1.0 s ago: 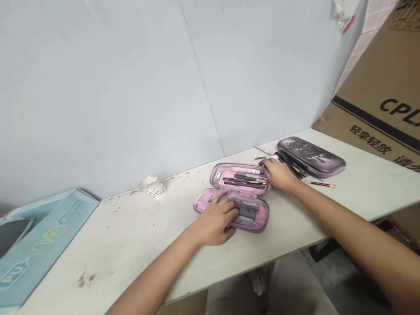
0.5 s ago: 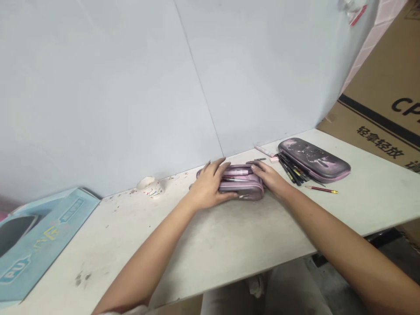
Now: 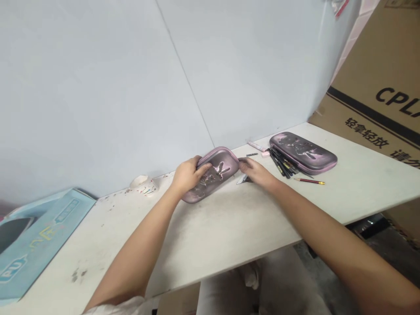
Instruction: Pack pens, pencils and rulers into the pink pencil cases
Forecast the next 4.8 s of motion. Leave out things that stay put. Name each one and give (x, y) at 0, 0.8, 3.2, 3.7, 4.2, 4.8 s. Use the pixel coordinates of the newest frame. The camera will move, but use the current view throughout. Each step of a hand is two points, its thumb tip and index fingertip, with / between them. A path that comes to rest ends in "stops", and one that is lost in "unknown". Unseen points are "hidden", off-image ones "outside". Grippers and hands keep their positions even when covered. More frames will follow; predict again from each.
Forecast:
pink pencil case with bear design: (211, 174) (204, 188) hidden (358, 183) (218, 232) (89, 278)
right hand: (237, 166)/(234, 163) (245, 178)/(244, 179) unknown

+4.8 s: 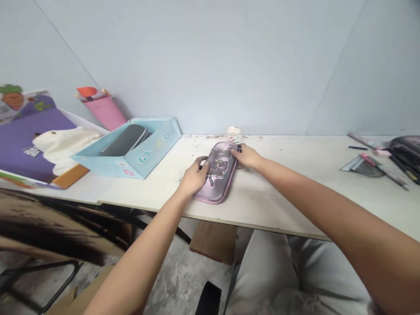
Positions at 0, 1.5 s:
pink pencil case with bear design: (218, 172) (263, 148)
dark purple-pink pencil case: (410, 151) (377, 159)
left hand: (209, 162)/(208, 158) (414, 161)/(403, 158)
right hand: (229, 150)/(233, 150) outside

